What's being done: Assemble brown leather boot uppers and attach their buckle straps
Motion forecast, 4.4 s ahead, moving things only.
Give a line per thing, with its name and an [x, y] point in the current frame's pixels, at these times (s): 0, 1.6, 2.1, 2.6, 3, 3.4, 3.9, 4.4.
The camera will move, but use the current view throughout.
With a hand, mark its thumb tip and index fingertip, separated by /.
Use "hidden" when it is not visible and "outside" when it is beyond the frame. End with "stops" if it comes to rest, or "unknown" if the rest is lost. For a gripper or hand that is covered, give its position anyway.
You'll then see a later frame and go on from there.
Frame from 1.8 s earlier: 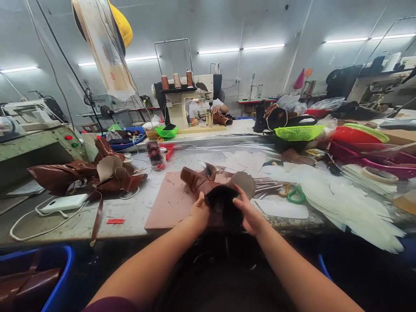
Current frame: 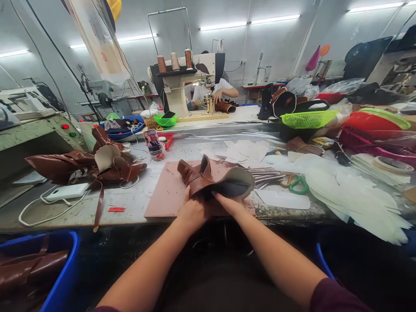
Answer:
left hand: [208, 210]/[206, 198] [217, 223]/[216, 199] [233, 232]/[222, 203] [236, 221]/[230, 200] [227, 223]/[222, 199] [229, 223]/[225, 197] [211, 224]/[215, 196] [217, 229]/[219, 199]

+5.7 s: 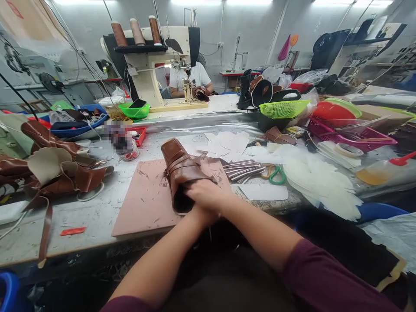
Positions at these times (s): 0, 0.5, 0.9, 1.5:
brown boot upper with black lining: [184, 173] [205, 170] [206, 168] [206, 167]
left hand: [222, 211]/[222, 201] [196, 219]/[203, 222] [207, 211]/[207, 199] [203, 209]/[202, 210]
right hand: [199, 190]/[192, 192] [213, 176]/[209, 171] [214, 208]/[209, 206] [211, 206]/[206, 205]

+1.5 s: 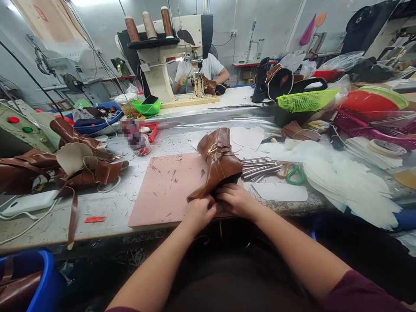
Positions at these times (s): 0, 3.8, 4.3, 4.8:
brown boot upper with black lining: [218, 162] hidden [208, 182] [207, 184]

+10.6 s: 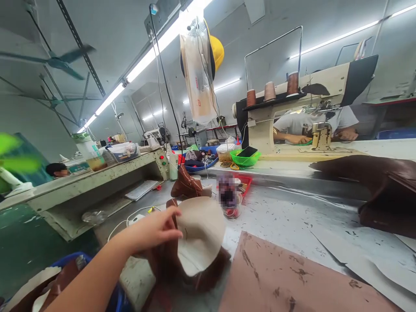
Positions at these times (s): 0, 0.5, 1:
brown boot upper with cream lining: [185, 241] [193, 254] [193, 254]
brown boot upper with cream lining: [188, 185] [189, 184] [199, 160]
left hand: [176, 223]/[177, 216] [206, 192]/[202, 191] [191, 167]/[191, 159]

